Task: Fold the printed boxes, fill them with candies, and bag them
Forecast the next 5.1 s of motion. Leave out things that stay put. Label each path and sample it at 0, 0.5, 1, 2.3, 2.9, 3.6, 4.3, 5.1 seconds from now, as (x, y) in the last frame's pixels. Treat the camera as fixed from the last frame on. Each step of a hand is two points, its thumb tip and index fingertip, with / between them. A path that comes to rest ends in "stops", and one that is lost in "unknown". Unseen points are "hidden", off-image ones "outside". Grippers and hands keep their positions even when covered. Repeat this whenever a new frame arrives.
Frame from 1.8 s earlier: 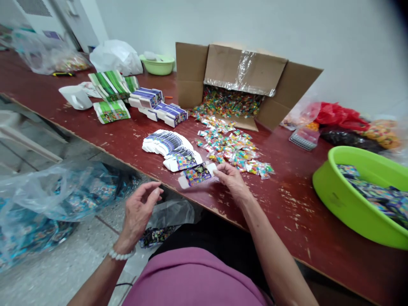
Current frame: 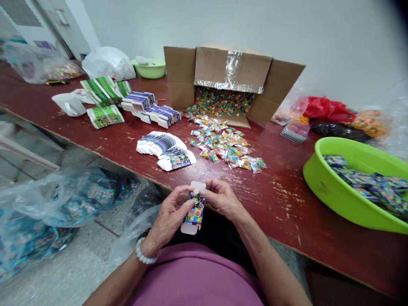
purple printed candy box: (194, 209) (189, 211) (191, 209) (176, 230) (199, 222) (202, 230) (196, 222) (196, 222)
clear packet of colorful candy: hidden hidden hidden (251, 168) (221, 218) (221, 224) hidden hidden
left hand: (196, 201)/(192, 188) (189, 189)/(200, 199) (191, 190)/(201, 199) (175, 233)/(179, 228) (196, 229)/(210, 218) (211, 231)/(216, 227) (200, 202)/(210, 210) (199, 202)/(205, 204)
right hand: (198, 191)/(199, 188) (196, 193)/(195, 195) (197, 192)/(197, 194) (253, 174)/(256, 176) (227, 215)/(226, 213) (225, 217)/(222, 218) (211, 198)/(208, 193) (199, 207)/(199, 200)

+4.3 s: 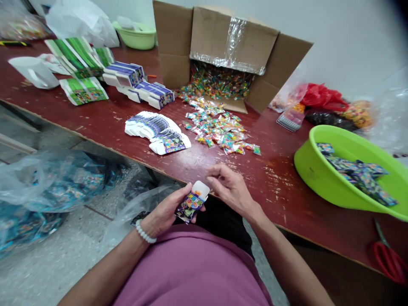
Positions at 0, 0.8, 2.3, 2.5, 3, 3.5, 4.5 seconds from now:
purple printed candy box: (191, 205) (191, 205) (126, 211) hidden hidden hidden hidden
purple printed candy box: (173, 144) (173, 144) (173, 144) (173, 144) (173, 144) (172, 146) (187, 189)
left hand: (195, 186)/(205, 194) (194, 186)/(200, 188) (128, 199)/(135, 196) (129, 202)/(134, 198) (169, 152)/(164, 138) (169, 153)/(163, 139) (196, 200)/(199, 195)
right hand: (207, 182)/(204, 177) (195, 190)/(194, 184) (186, 172)/(186, 168) (186, 169)/(186, 165) (180, 148)/(187, 145) (186, 144)/(189, 145) (197, 170)/(196, 161)

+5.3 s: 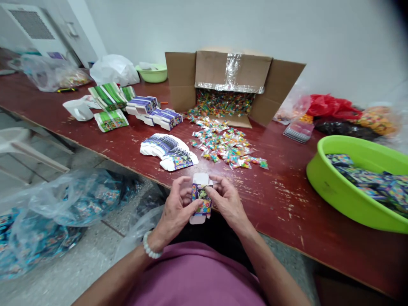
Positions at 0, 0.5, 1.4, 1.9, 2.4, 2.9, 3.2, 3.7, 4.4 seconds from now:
purple printed candy box: (201, 199) (199, 211) (198, 211) (200, 214) (187, 230) (188, 218) (205, 214) (199, 218) (199, 219)
greenish candy packet: (263, 163) (263, 163) (263, 163) (263, 163) (255, 170) (245, 178) (221, 197) hidden hidden
left hand: (204, 200)/(194, 180) (201, 200)/(202, 195) (196, 191)/(208, 214) (200, 195)/(206, 191) (189, 225)/(189, 218) (192, 220)/(192, 214) (212, 216)/(216, 205) (204, 198)/(213, 203) (204, 199)/(209, 198)
right hand: (206, 187)/(207, 180) (206, 194)/(207, 192) (203, 193)/(204, 195) (210, 198)/(207, 201) unknown

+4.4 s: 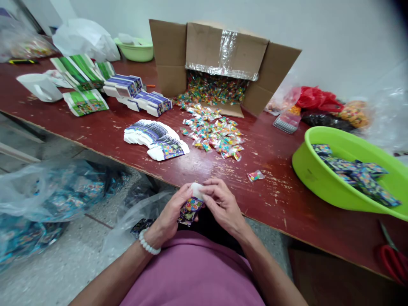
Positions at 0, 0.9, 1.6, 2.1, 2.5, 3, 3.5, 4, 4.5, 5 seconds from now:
purple printed candy box: (190, 209) (187, 210) (174, 208) hidden hidden hidden hidden hidden hidden hidden
purple printed candy box: (171, 150) (171, 150) (171, 150) (171, 150) (171, 150) (172, 151) (187, 179) (190, 219) (192, 195) (197, 205)
left hand: (195, 189)/(200, 188) (188, 182)/(205, 184) (180, 187)/(188, 183) (149, 167)/(150, 161) (173, 159)/(168, 150) (173, 156)/(168, 147) (186, 180)/(180, 179) (201, 222)/(206, 216) (204, 200)/(200, 196) (200, 197)/(197, 187)
right hand: (204, 197)/(199, 193) (194, 198)/(195, 198) (182, 207)/(180, 194) (196, 190)/(195, 186) (198, 190)/(195, 188) (198, 190)/(195, 188) (202, 179)/(205, 170) (199, 190)/(194, 181) (201, 187)/(200, 191) (205, 186)/(204, 188)

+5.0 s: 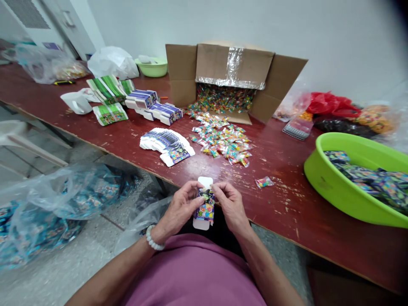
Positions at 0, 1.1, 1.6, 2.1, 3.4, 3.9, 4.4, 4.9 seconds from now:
purple printed candy box: (205, 205) (201, 206) (204, 216) (169, 238) (194, 213) (193, 215) (190, 218) (188, 216)
left hand: (207, 198)/(205, 189) (202, 188)/(211, 202) (210, 208)/(215, 207) (170, 245)/(176, 237) (195, 191)/(207, 194) (197, 195)/(203, 186) (193, 188)/(206, 190) (189, 186)/(208, 192)
right hand: (212, 188)/(211, 191) (207, 187)/(208, 191) (236, 183)/(231, 181) (257, 177)/(257, 177) (212, 196)/(207, 189) (205, 198)/(201, 196) (202, 203)/(196, 206) (196, 199)/(195, 204)

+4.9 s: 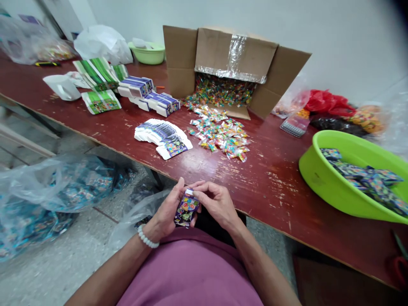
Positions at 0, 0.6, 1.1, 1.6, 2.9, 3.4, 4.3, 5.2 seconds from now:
purple printed candy box: (175, 147) (175, 147) (175, 147) (176, 145) (195, 196) (200, 194) (196, 204) (194, 201)
left hand: (187, 180)/(205, 186) (150, 185)/(151, 182) (178, 152)/(171, 142) (177, 153)/(173, 144) (209, 201)/(207, 200) (202, 195)/(198, 176) (201, 190)/(199, 178) (196, 181)/(207, 190)
right hand: (194, 192)/(193, 197) (213, 179)/(211, 176) (212, 182)/(209, 182) (213, 182)/(210, 181) (203, 186)/(200, 191) (207, 183)/(207, 179) (206, 186)/(204, 182) (204, 185)/(200, 188)

